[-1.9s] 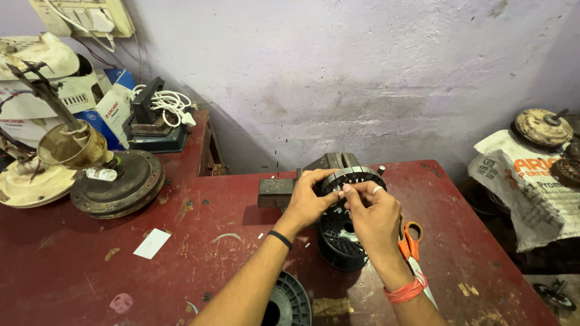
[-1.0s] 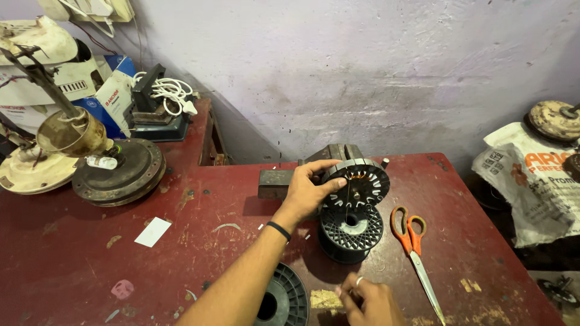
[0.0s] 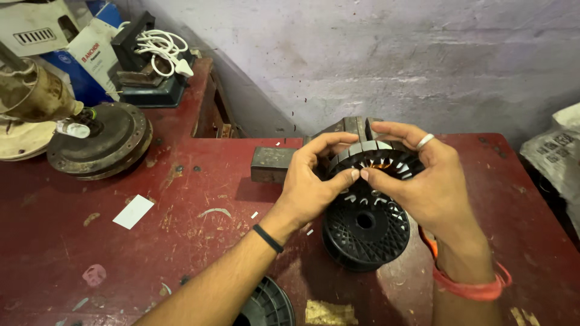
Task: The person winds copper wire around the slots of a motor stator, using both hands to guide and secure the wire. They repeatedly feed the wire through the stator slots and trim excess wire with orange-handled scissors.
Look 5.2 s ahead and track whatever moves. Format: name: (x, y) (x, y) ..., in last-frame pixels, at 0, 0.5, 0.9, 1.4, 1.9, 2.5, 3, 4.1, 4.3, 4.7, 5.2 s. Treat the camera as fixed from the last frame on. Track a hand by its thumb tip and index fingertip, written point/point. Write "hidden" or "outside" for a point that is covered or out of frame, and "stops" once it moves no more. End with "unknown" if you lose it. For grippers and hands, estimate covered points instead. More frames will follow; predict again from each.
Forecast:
thin copper wire strand: (361, 171) (362, 183) (364, 194) (377, 225) (397, 214) (366, 173) (368, 178) (367, 179) (367, 179) (365, 175) (361, 185)
left hand: (358, 176)/(357, 141) (362, 180)/(358, 152) (364, 184)/(362, 155) (346, 210)/(375, 197) (377, 212)/(368, 203) (356, 198)/(346, 180) (336, 184)/(344, 166) (352, 190)/(357, 157) (346, 185)/(362, 158) (328, 156)/(350, 154) (336, 154)/(360, 161)
right hand: (364, 176)/(372, 129) (366, 187)/(386, 181) (367, 201)/(380, 198) (381, 249)/(388, 245) (419, 201)/(419, 198) (372, 170)/(372, 154) (377, 187)/(376, 172) (373, 189)/(377, 187) (375, 192)/(376, 185) (371, 185)/(372, 183) (370, 193)/(369, 189)

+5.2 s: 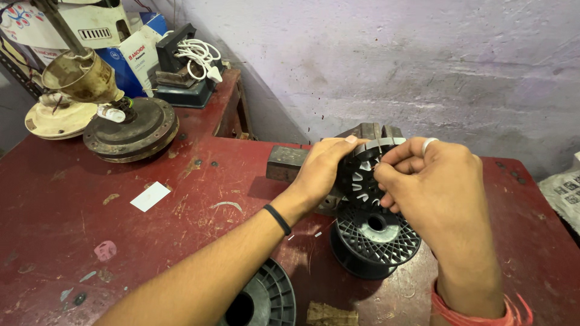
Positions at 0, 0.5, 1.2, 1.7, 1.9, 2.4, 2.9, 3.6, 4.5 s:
thin copper wire strand: (377, 161) (393, 179) (397, 214) (381, 200) (358, 207) (353, 210) (367, 190) (382, 169) (386, 146)
left hand: (354, 137)/(376, 148) (353, 147)/(368, 149) (369, 172)/(367, 147) (375, 167)/(375, 154) (376, 171)/(374, 156) (366, 166)/(370, 141) (375, 171)/(373, 139) (378, 168)/(375, 137) (376, 148)/(372, 123)
right hand: (385, 169)/(384, 167) (407, 198)/(408, 194) (413, 236)/(412, 237) (387, 261)/(386, 263) (388, 257)/(394, 246) (383, 165)/(401, 114) (385, 173)/(398, 114) (411, 166)/(406, 117) (398, 149)/(409, 123)

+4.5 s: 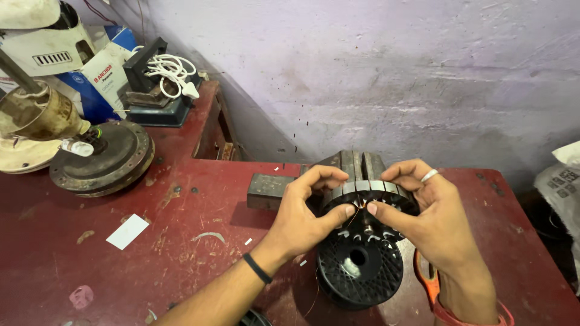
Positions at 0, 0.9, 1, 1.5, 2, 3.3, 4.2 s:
thin copper wire strand: (360, 206) (339, 265) (341, 284) outside (358, 297) (324, 216) (335, 259)
left hand: (349, 209)/(345, 180) (312, 252)/(334, 240) (312, 257)/(328, 249) (334, 278)/(341, 272) (334, 279)/(326, 267) (317, 253)/(314, 226) (328, 247)/(323, 210)
right hand: (372, 208)/(383, 179) (333, 284)/(337, 275) outside/(331, 323) outside (373, 325)/outside (326, 211)/(324, 197) (341, 263)/(343, 240)

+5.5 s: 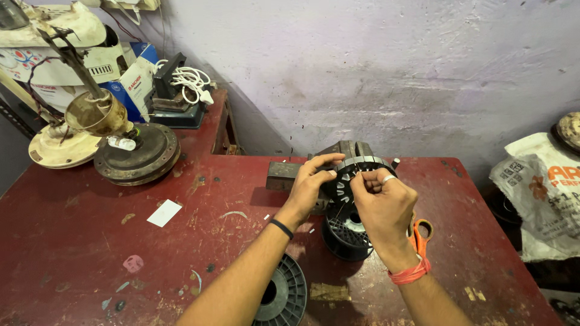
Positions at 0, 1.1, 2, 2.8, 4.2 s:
thin copper wire strand: (354, 174) (359, 188) (354, 187) (367, 203) (348, 247)
left hand: (331, 175)/(343, 158) (338, 166)/(348, 161) (345, 183)/(345, 165) (346, 187)/(345, 169) (359, 176)/(355, 158)
right hand: (358, 172)/(362, 175) (357, 193)/(361, 193) (355, 190)/(359, 186) (375, 226)/(374, 218) (410, 288)/(430, 283)

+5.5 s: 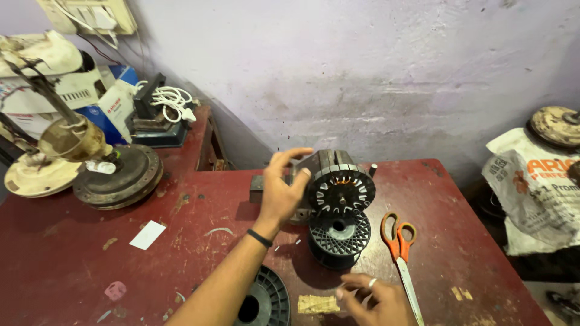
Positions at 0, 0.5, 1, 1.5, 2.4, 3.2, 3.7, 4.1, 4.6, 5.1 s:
grey spool of copper wire: (259, 302) (267, 290) (236, 294) (230, 224) outside (188, 296) (224, 290) (231, 293) stops
thin copper wire strand: (341, 258) (342, 248) (319, 261) (286, 272) (429, 235) (344, 215) (333, 203) (338, 209) (342, 204) (315, 170)
left hand: (308, 169)/(310, 152) (266, 297)/(283, 270) (224, 299)/(225, 259) (213, 247)/(182, 222) (23, 294)/outside (180, 323)/(171, 260) outside/(240, 258) (330, 224)/(341, 199) (333, 215)/(333, 202) (297, 203)/(299, 176)
right hand: (342, 293)/(345, 279) (340, 302)/(337, 299) (306, 304)/(283, 281) (326, 299)/(316, 284) (454, 217)/(474, 245) (414, 282)/(414, 264) (332, 206)/(343, 198) (337, 219)/(340, 214) (341, 207)/(345, 204) (312, 171)/(310, 167)

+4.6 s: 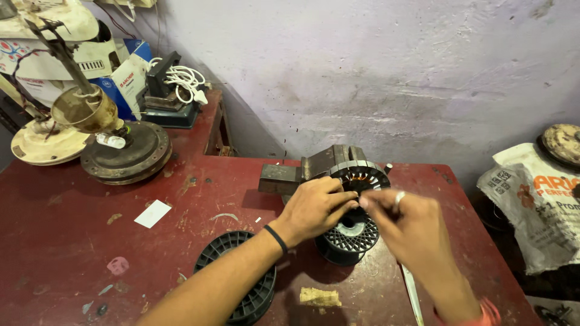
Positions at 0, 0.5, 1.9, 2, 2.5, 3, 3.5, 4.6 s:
thin copper wire strand: (359, 199) (336, 162) (341, 192) (340, 193) (351, 188) (352, 187) (356, 194) (354, 231)
left hand: (354, 208)/(356, 195) (322, 192)/(327, 165) (330, 191)/(334, 166) (332, 189)/(335, 167) (330, 190)/(336, 164) (330, 186)/(335, 168) (329, 185)/(335, 168) (343, 186)/(335, 169)
right hand: (365, 201)/(368, 199) (338, 162)/(335, 158) (342, 197)/(343, 190) (339, 199)/(342, 190) (349, 198)/(355, 191) (352, 192)/(355, 194) (359, 206)/(361, 209) (356, 267)/(357, 271)

